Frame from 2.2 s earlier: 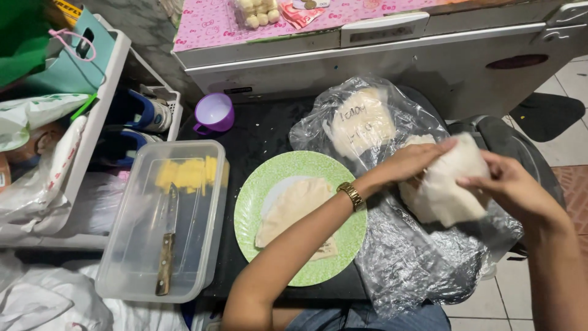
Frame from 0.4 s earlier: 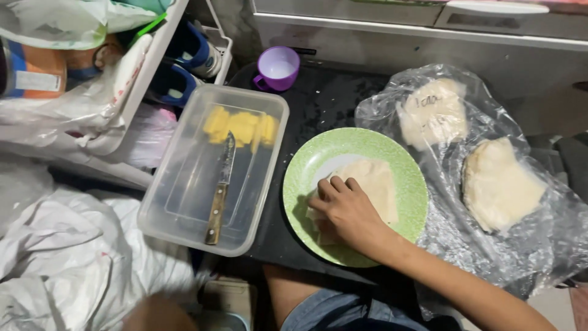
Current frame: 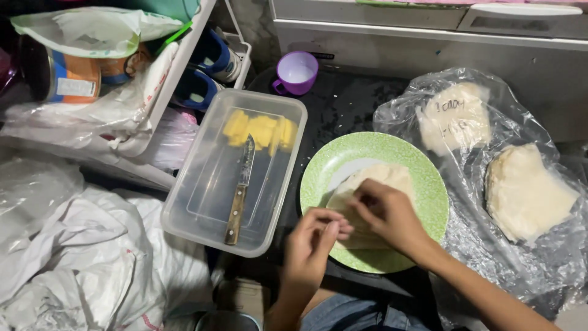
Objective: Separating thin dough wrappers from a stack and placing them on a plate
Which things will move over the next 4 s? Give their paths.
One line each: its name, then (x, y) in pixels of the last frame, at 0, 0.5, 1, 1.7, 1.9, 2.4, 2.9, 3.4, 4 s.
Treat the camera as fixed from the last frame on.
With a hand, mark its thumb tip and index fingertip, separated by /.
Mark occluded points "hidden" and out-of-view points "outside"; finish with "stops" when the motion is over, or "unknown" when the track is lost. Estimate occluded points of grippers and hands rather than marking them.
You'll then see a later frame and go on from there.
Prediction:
small bunch of dough wrappers: (375, 184) (378, 196) (383, 196) (373, 176) (378, 185) (413, 167) (384, 209) (393, 212) (395, 215)
left hand: (337, 225)/(343, 221) (363, 216)/(363, 200) (368, 205)/(358, 183) (361, 225)/(374, 225) (355, 210)/(361, 183) (385, 212)/(383, 225) (357, 210)/(359, 186) (368, 226)/(377, 214) (363, 222)/(365, 217)
right hand: (352, 205)/(354, 205) (415, 208)/(403, 213) (410, 229)/(408, 213) (404, 179)/(394, 172) (423, 196)/(411, 182) (448, 185)/(449, 172) (406, 213)/(398, 202) (405, 253)/(398, 225) (420, 292)/(410, 241)

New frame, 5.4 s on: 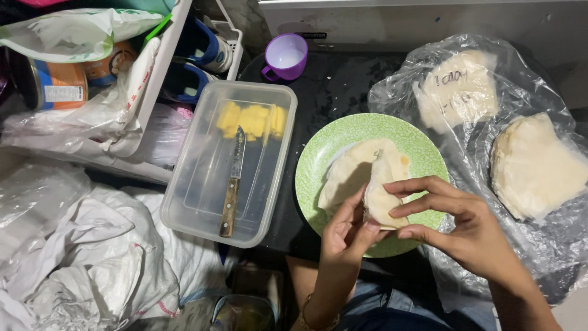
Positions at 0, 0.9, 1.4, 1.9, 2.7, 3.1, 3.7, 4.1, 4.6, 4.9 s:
small bunch of dough wrappers: (384, 193) (387, 194) (385, 196) (382, 194) (390, 222) (389, 210) (389, 225) (388, 225) (385, 206) (385, 212)
left hand: (378, 221)/(373, 185) (379, 225)/(375, 185) (383, 231)/(374, 186) (376, 225)/(371, 187) (372, 229)/(375, 220) (383, 240)/(378, 223) (393, 251)/(394, 239) (399, 256)/(392, 247) (395, 239)/(370, 207) (379, 237)/(378, 215)
right hand: (399, 235)/(391, 216) (403, 237)/(395, 215) (404, 233)/(395, 216) (405, 231)/(391, 215) (400, 238)/(392, 222) (397, 258)/(392, 237) (407, 259)/(400, 240) (422, 233)/(413, 235) (401, 242)/(389, 224) (407, 223)/(402, 221)

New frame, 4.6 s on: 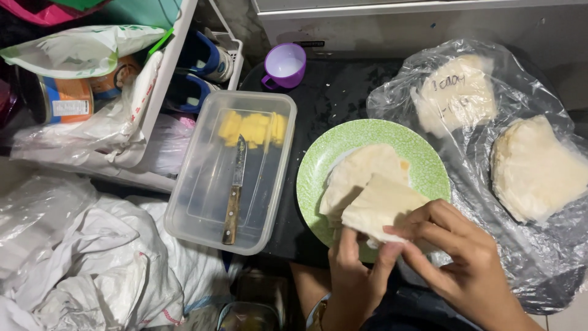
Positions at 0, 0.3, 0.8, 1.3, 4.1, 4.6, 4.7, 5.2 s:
small bunch of dough wrappers: (384, 210) (384, 215) (386, 216) (387, 233) (343, 231) (341, 223) (339, 216) (363, 198)
thin dough wrapper: hidden hidden hidden (418, 217) (550, 168) (554, 164) stops
left hand: (395, 242)/(370, 211) (379, 241)/(378, 219) (399, 240)/(375, 222) (376, 243)/(372, 225) (316, 234)/(313, 230) (308, 224)/(310, 221) (308, 218)/(312, 217) (342, 207)/(346, 197)
right hand: (401, 245)/(388, 228) (407, 226)/(402, 224) (395, 237)/(387, 223) (423, 198)/(417, 199) (555, 156)/(540, 136) unknown

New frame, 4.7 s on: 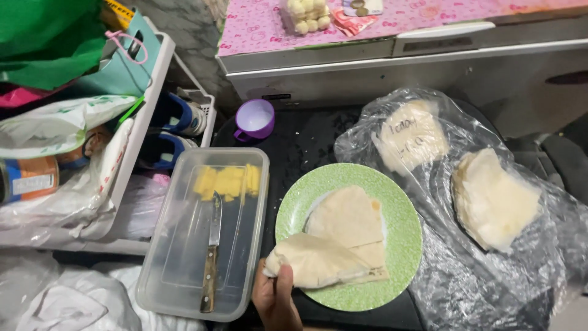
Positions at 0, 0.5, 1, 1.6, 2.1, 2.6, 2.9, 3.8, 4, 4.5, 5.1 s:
small bunch of dough wrappers: (315, 261) (334, 241) (326, 253) (349, 264) (348, 262) (322, 256) (308, 246) (299, 268) (321, 257) (354, 240) (372, 267)
thin dough wrapper: hidden hidden hidden (379, 233) (364, 267) (392, 247) (422, 230) (490, 195) (487, 196) (484, 206) (484, 206)
left hand: (285, 267)/(289, 265) (315, 253)/(319, 242) (346, 276)/(338, 284) (341, 291)/(336, 300) (346, 255)/(355, 267) (290, 247)/(302, 243) (263, 246)/(270, 236) (262, 263)/(275, 251) (284, 253)/(297, 241) (337, 257)/(339, 248) (363, 256)/(363, 237)

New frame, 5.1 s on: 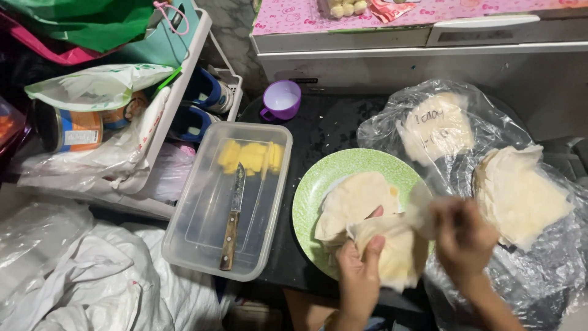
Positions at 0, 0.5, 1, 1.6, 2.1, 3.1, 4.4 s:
small bunch of dough wrappers: (390, 248) (342, 250) (343, 254) (350, 255) (359, 252) (380, 230) (382, 240)
thin dough wrapper: (420, 210) outside (554, 204) (515, 192) stops
left hand: (383, 236)/(384, 219) (324, 240)/(323, 220) (324, 245)/(324, 226) (329, 246)/(330, 227) (337, 244)/(338, 225) (349, 240)/(367, 223) (372, 255)/(385, 234)
right hand: (444, 204)/(441, 205) outside (566, 183)/(548, 189) (521, 181)/(508, 164) (479, 181)/(502, 145) (376, 275)/(381, 231) (384, 255)/(394, 211)

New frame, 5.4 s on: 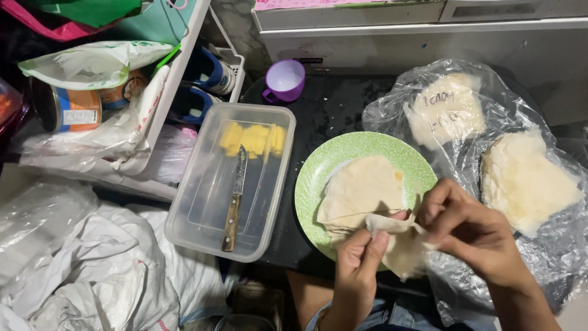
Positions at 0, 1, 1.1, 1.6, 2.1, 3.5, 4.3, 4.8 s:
small bunch of dough wrappers: (397, 244) (374, 223) (370, 221) (361, 217) (312, 225) (341, 245) (367, 216) (391, 234)
thin dough wrapper: (418, 239) (418, 208) (416, 204) (445, 193) (544, 177) (526, 187) (536, 183) (536, 183)
left hand: (388, 235)/(405, 219) (357, 218)/(363, 228) (359, 219)/(364, 229) (317, 215)/(322, 199) (282, 220)/(285, 207) (313, 233)/(315, 220) (343, 216)/(333, 197) (393, 253)/(379, 213)
right hand: (436, 238)/(431, 241) (442, 181)/(443, 202) (417, 199)/(414, 197) (452, 187)/(439, 176) (564, 174)/(539, 179) (548, 178)/(521, 163) (452, 198)/(463, 171) (390, 239)/(393, 238)

